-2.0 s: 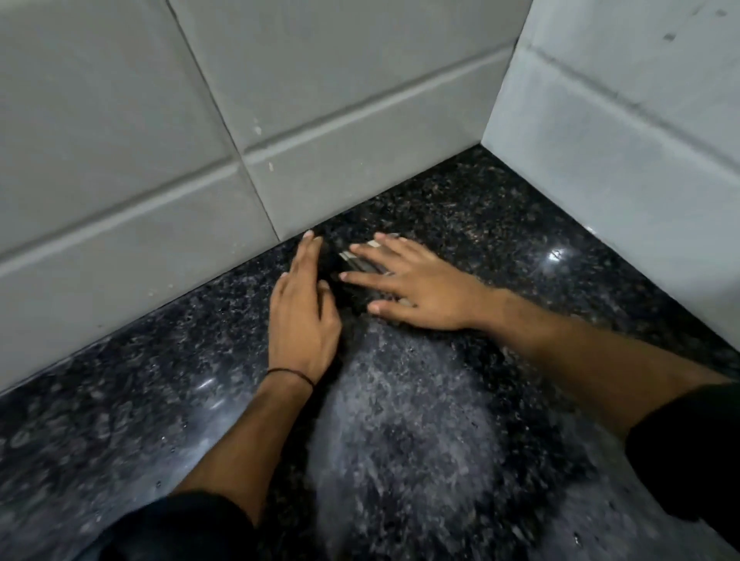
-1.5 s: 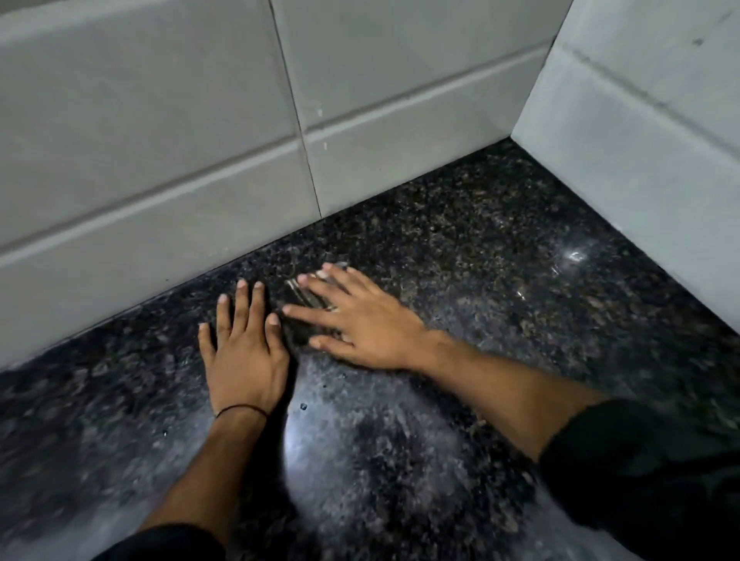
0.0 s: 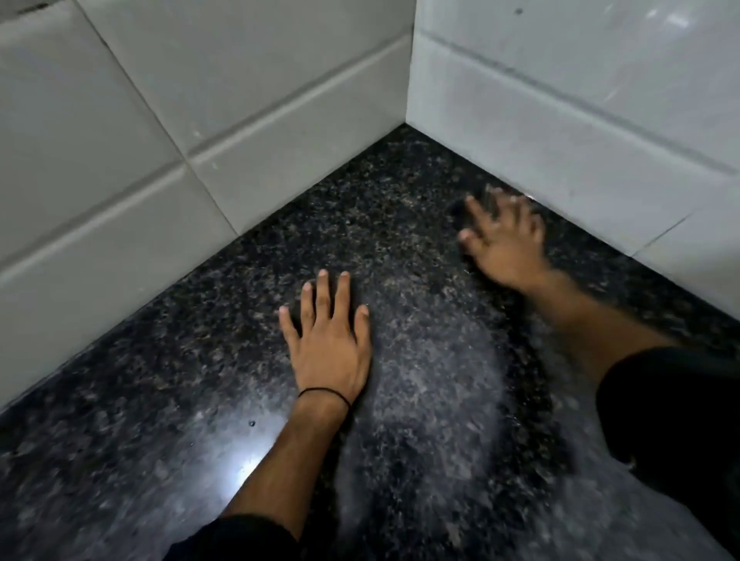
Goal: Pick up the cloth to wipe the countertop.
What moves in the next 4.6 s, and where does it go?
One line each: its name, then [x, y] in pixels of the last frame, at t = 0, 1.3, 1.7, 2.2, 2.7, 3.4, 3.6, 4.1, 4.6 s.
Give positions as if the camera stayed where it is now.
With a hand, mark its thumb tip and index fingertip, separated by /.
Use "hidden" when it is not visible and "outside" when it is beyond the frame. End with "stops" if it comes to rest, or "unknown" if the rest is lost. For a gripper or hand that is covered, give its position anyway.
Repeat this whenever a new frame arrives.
dark checkered cloth: [486, 216] [491, 377] [588, 296] [552, 335] [379, 305] [294, 326] [168, 328] [324, 385] [517, 458]
left hand: [359, 306]/[340, 271] [380, 313]/[364, 281] [484, 345]/[474, 303] [465, 342]/[457, 301] [292, 400]/[264, 366] [339, 331]/[319, 296] [214, 318]/[185, 299] [357, 405]/[338, 361] [545, 511]/[544, 434]
right hand: [463, 230]/[469, 198] [490, 421]/[468, 373] [549, 302]/[563, 267] [515, 360]/[520, 315] [343, 335]/[344, 296] [423, 321]/[424, 287] [423, 320]/[424, 287] [428, 330]/[424, 291] [602, 403]/[608, 362]

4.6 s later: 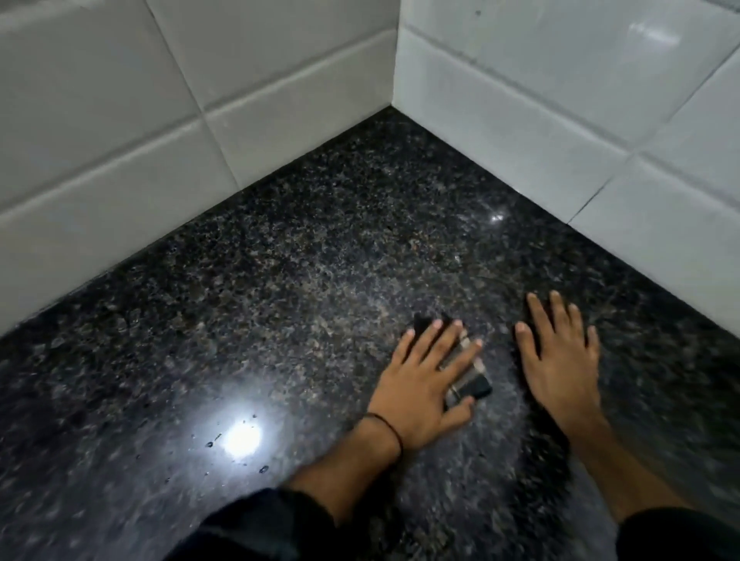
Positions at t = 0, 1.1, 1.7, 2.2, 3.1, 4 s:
dark checkered cloth: [453, 361] [538, 457] [505, 290] [634, 292] [698, 400] [538, 560]
left hand: [470, 398]/[475, 343] [565, 502]/[568, 450] [528, 308]/[517, 274] [663, 312]/[648, 280] [714, 437]/[712, 387] outside/[551, 530]
right hand: [525, 326]/[535, 299] [674, 462]/[696, 432] [727, 420]/outside [728, 420]/outside outside outside/[696, 546]

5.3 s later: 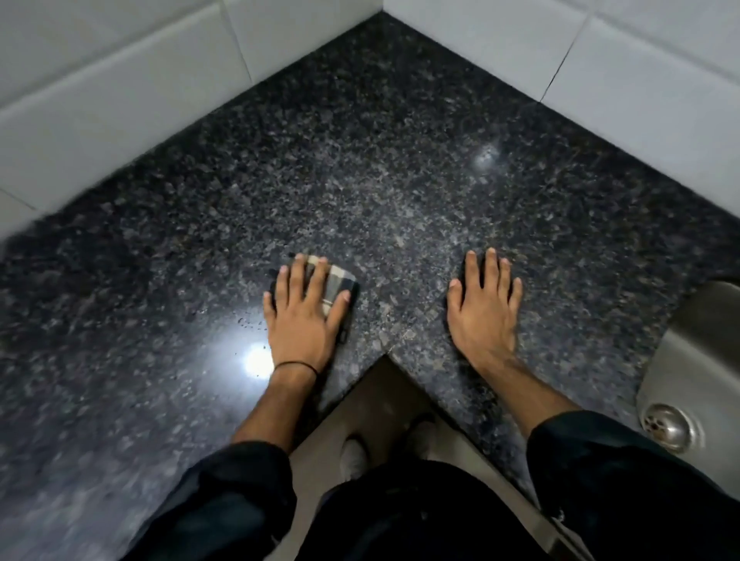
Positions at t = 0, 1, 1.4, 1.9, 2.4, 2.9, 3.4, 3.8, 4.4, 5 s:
dark checkered cloth: [324, 288] [412, 319] [527, 339] [519, 327] [526, 292] [665, 224] [620, 259] [604, 265] [624, 251] [644, 284]
left hand: [342, 298]/[323, 267] [426, 345]/[424, 303] [526, 341]/[537, 309] [461, 286]/[460, 253] [481, 260]/[477, 237] [522, 265]/[521, 233] [526, 264]/[524, 232] [525, 264]/[524, 232] [524, 261]/[524, 232] [443, 309]/[442, 276]
right hand: [459, 283]/[476, 258] [479, 289]/[490, 259] [550, 351]/[569, 325] [522, 339]/[526, 300] [528, 311]/[528, 276] [645, 216]/[659, 202] [658, 227]/[651, 212] [567, 257]/[577, 233] [600, 245]/[616, 241] [624, 286]/[631, 265]

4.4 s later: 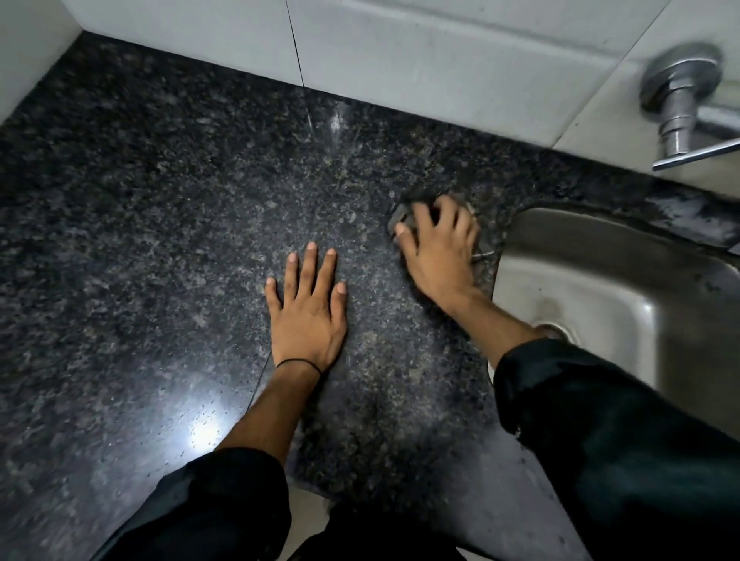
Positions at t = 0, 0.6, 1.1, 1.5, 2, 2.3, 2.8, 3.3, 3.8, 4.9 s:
dark checkered cloth: [428, 228] [453, 257] [306, 389] [329, 209] [297, 180] [204, 223] [279, 218] [389, 298] [389, 471] [532, 504]
left hand: [336, 284]/[326, 250] [264, 386]/[255, 343] [222, 385]/[208, 343] [222, 382]/[205, 343] [221, 380]/[180, 350] [222, 380]/[182, 351] [220, 381]/[181, 349] [214, 386]/[182, 352] [237, 405]/[215, 364] [410, 474]/[391, 416]
right hand: [405, 231]/[422, 216] [436, 268]/[441, 236] [312, 425]/[281, 389] [303, 217]/[314, 187] [284, 198]/[289, 167] [188, 247]/[187, 214] [258, 235]/[263, 203] [373, 314]/[383, 276] [382, 504]/[379, 443] [514, 515]/[522, 470]

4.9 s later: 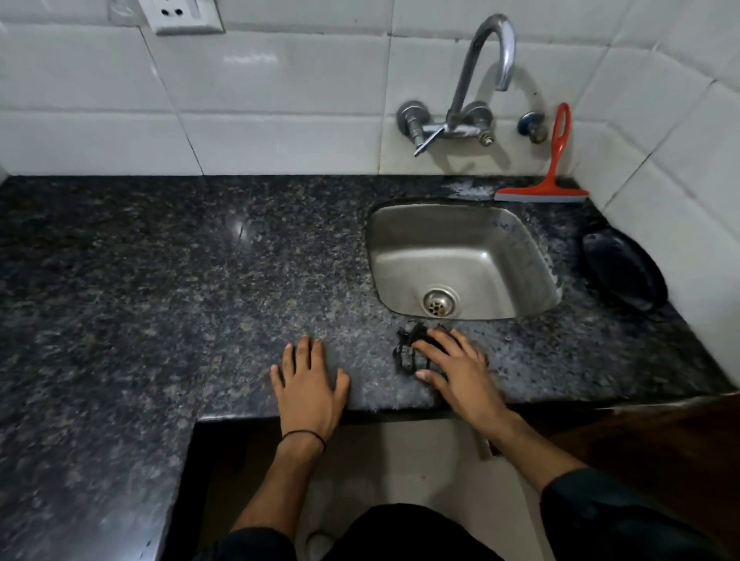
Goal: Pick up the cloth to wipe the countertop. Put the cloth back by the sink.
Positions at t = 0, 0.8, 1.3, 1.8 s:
dark checkered cloth: [423, 350] [642, 292] [626, 250] [629, 252]
left hand: [341, 368]/[318, 340] [552, 326]/[538, 302] [565, 327]/[539, 301] [566, 327]/[538, 299]
right hand: [419, 368]/[415, 341] [626, 302]/[621, 284] [602, 255]/[621, 243] [610, 278]/[625, 258]

